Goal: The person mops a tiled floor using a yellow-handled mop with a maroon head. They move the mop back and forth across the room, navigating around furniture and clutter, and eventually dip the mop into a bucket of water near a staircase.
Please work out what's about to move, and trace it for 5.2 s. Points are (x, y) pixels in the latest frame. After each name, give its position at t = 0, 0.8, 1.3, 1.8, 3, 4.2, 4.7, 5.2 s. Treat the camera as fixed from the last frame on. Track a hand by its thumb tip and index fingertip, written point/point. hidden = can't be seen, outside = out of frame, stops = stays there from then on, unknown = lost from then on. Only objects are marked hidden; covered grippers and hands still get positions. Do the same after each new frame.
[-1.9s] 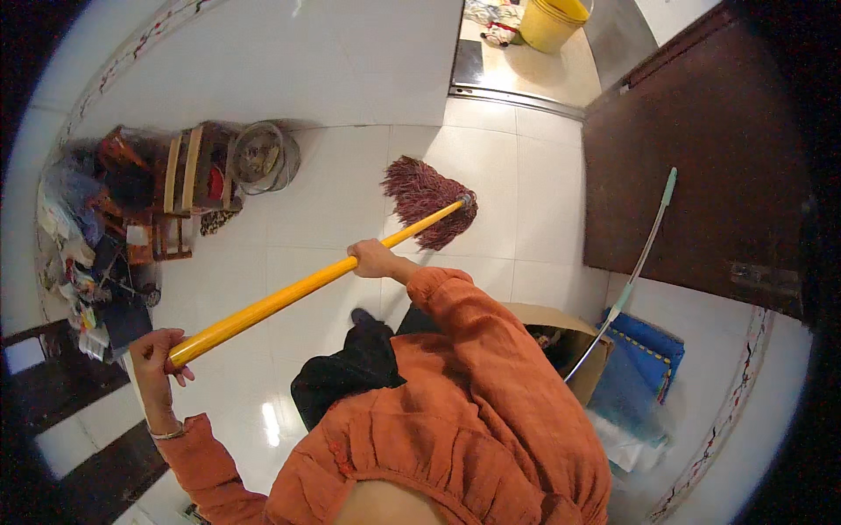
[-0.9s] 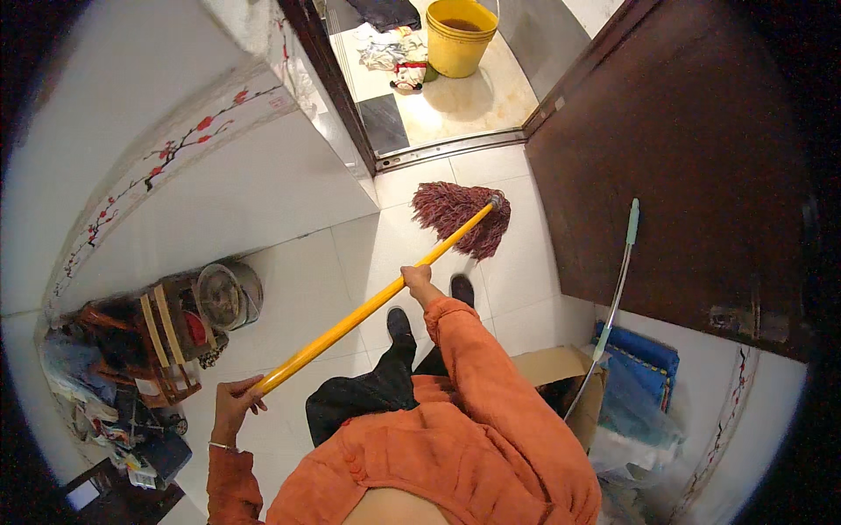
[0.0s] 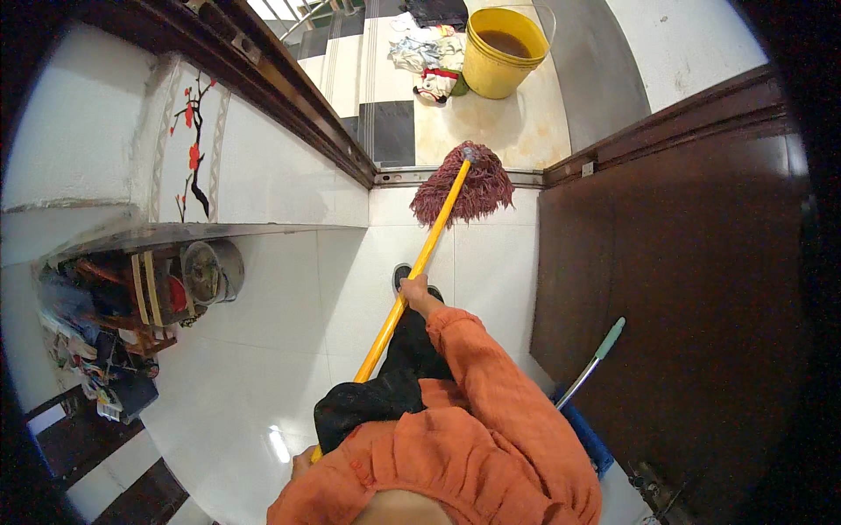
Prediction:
yellow-handled mop with maroon head: (418, 268) (411, 208) (387, 160) (377, 117) (364, 29) outside outside outside
left hand: (329, 453)/(321, 446) (373, 420)/(359, 417) (410, 388)/(393, 392) (400, 303)/(381, 312) (426, 101)/(412, 112) (353, 31)/(339, 32) outside outside
right hand: (402, 281)/(409, 280) (399, 241)/(411, 235) (380, 191)/(384, 193) (373, 143)/(376, 145) (366, 52)/(368, 52) outside outside outside

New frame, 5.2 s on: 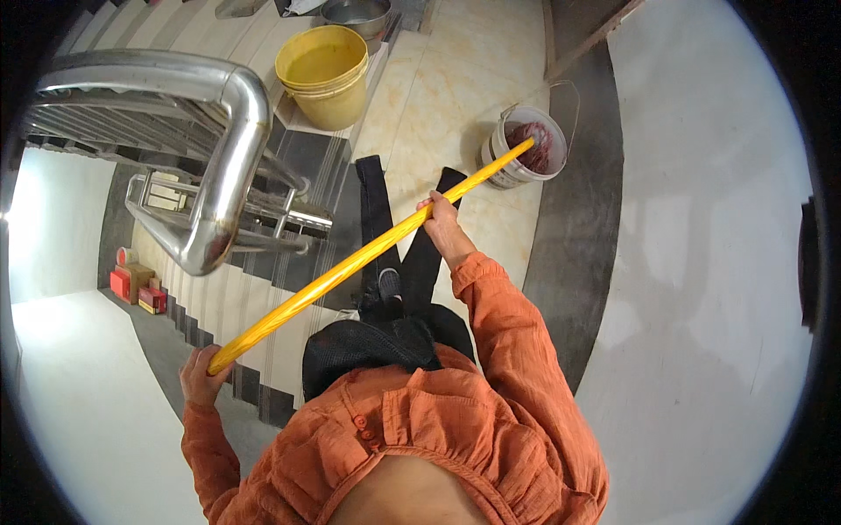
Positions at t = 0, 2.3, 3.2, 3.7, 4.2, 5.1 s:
yellow-handled mop with maroon head: (431, 210) (542, 100) (549, 81) (518, 124) (541, 84) (509, 129)
right hand: (431, 193)/(432, 196) (524, 98)/(521, 95) (503, 138)/(499, 132) (507, 131)/(500, 131) (504, 137)/(500, 136) (500, 135)/(490, 136)

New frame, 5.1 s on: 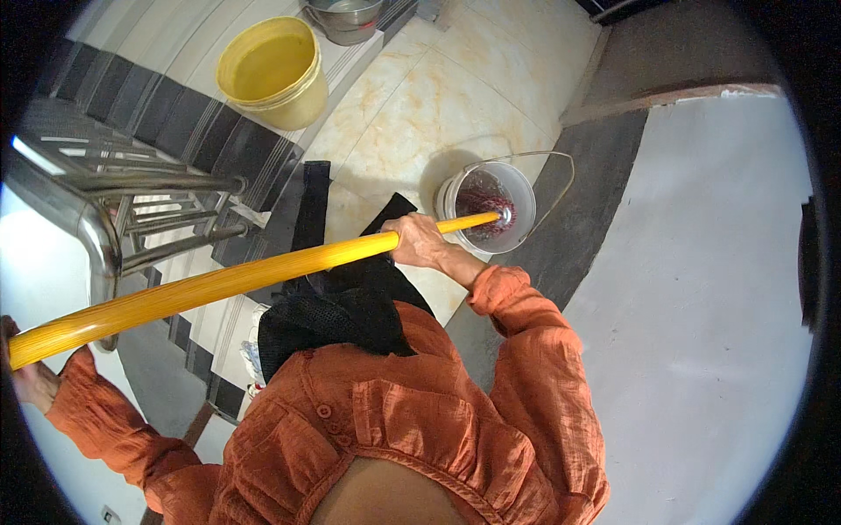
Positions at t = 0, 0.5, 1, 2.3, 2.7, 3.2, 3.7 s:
yellow-handled mop with maroon head: (414, 235) (396, 263) (448, 216) (386, 265) (433, 212) (441, 201) (388, 263)
right hand: (395, 243)/(385, 239) (378, 277)/(370, 272) (431, 221)/(429, 218) (377, 278)/(372, 272) (430, 225)/(425, 223) (436, 222)/(432, 221) (380, 273)/(377, 272)

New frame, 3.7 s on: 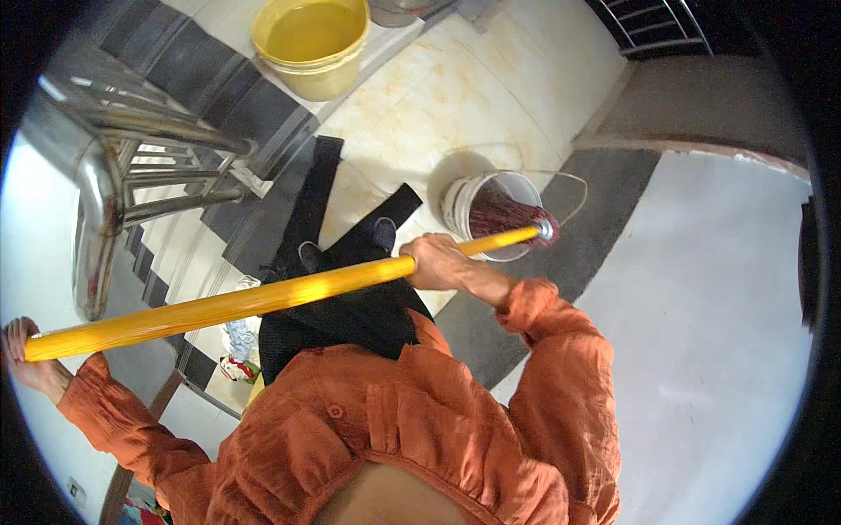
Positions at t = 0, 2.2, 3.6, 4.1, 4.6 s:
yellow-handled mop with maroon head: (427, 261) (439, 267) (444, 216) (450, 223) (451, 215)
right hand: (415, 270)/(410, 268) (422, 270)/(417, 265) (467, 202)/(467, 206) (464, 207)/(467, 215) (469, 205)/(470, 214)

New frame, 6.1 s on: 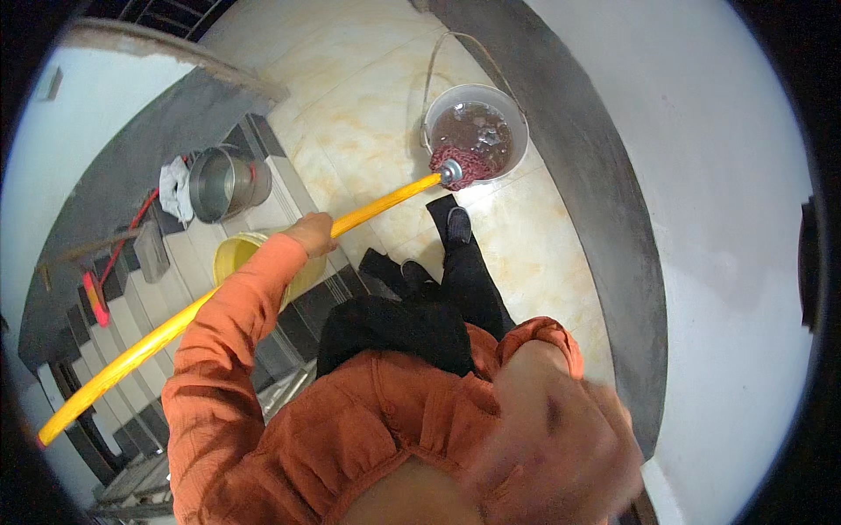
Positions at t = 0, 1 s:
yellow-handled mop with maroon head: (348, 220) (376, 149)
left hand: (336, 246)/(324, 237) (301, 171)/(294, 163)
right hand: (473, 499)/(507, 503) (455, 180)/(441, 190)

